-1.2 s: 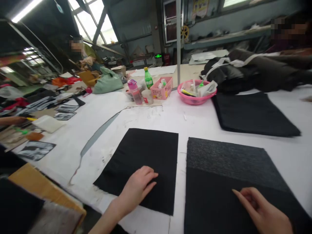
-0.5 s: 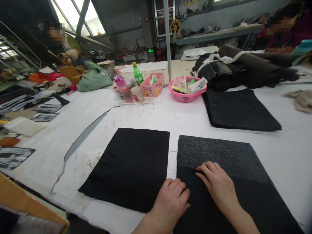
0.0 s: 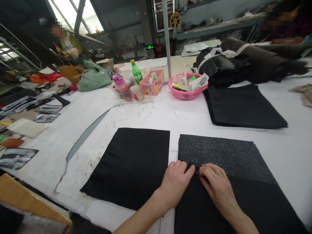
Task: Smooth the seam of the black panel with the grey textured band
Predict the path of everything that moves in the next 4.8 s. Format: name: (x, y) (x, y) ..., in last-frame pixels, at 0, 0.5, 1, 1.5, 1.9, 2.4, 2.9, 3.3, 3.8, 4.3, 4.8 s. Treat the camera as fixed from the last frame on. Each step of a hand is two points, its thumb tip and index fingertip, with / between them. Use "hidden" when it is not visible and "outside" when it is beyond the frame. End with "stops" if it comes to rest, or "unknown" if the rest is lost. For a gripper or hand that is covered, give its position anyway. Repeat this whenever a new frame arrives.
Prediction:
black panel with grey textured band: (228, 181) (228, 182) (226, 188) (227, 188) (231, 185) (229, 181) stops
left hand: (190, 175)/(194, 168) (185, 175)/(182, 162) (190, 174)/(189, 173) (191, 174)/(189, 172) (191, 174)/(188, 170) (184, 167)/(185, 169) stops
right hand: (202, 174)/(200, 176) (202, 174)/(198, 169) (212, 174)/(218, 176) (277, 188)/(279, 186) (201, 170)/(197, 166) (203, 170)/(194, 168) (203, 171)/(192, 168) stops

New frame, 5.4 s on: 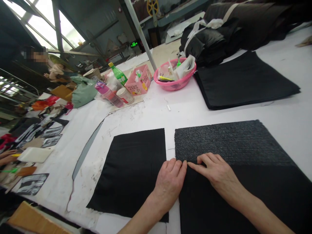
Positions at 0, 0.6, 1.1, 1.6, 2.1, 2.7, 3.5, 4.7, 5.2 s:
black panel with grey textured band: (234, 174) (235, 176) (236, 177) (235, 176) (237, 177) (237, 178) (238, 180) (241, 181) (243, 182)
left hand: (181, 171)/(186, 162) (185, 173)/(189, 165) (183, 173)/(189, 164) (186, 175)/(193, 164) (188, 174)/(196, 163) (195, 175)/(204, 164) (200, 175)/(210, 165) (212, 175)/(225, 166) (217, 176)/(231, 167)
right hand: (202, 166)/(189, 163) (201, 166)/(191, 164) (206, 164)/(198, 164) (209, 167)/(198, 164) (217, 165)/(206, 165) (218, 166)/(208, 165) (228, 167)/(216, 166) (249, 168)/(235, 166) (257, 169)/(240, 166)

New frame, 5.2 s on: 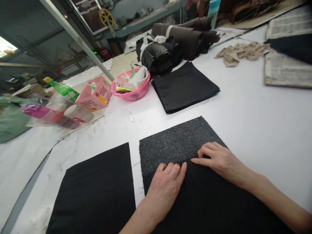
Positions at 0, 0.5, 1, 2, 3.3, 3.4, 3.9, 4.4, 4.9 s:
left hand: (178, 177)/(186, 164) (181, 175)/(190, 162) (186, 174)/(194, 161) (193, 170)/(203, 158) (207, 166)/(216, 154) (208, 166)/(217, 154) (213, 165)/(219, 154) (212, 165)/(221, 153) (213, 165)/(222, 152)
right hand: (201, 160)/(192, 161) (210, 157)/(200, 158) (212, 158)/(201, 157) (223, 155)/(211, 154) (234, 152)/(222, 152) (235, 152)/(223, 152) (234, 152)/(222, 153) (240, 149)/(230, 147) (237, 149)/(230, 150)

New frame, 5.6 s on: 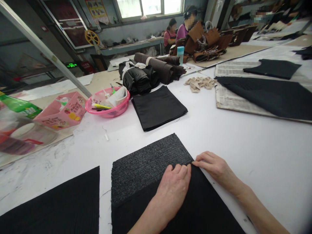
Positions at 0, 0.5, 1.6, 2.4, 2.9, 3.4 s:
black panel with grey textured band: (167, 189) (167, 188) (168, 188) (169, 191) (168, 195) (168, 195)
left hand: (185, 178)/(191, 165) (186, 178)/(193, 164) (188, 179)/(194, 164) (185, 180)/(190, 167) (125, 214)/(139, 194) (117, 223)/(124, 211)
right hand: (200, 165)/(194, 165) (203, 163)/(195, 161) (208, 165)/(197, 160) (205, 170)/(193, 163) (205, 170)/(194, 163) (180, 176)/(178, 174)

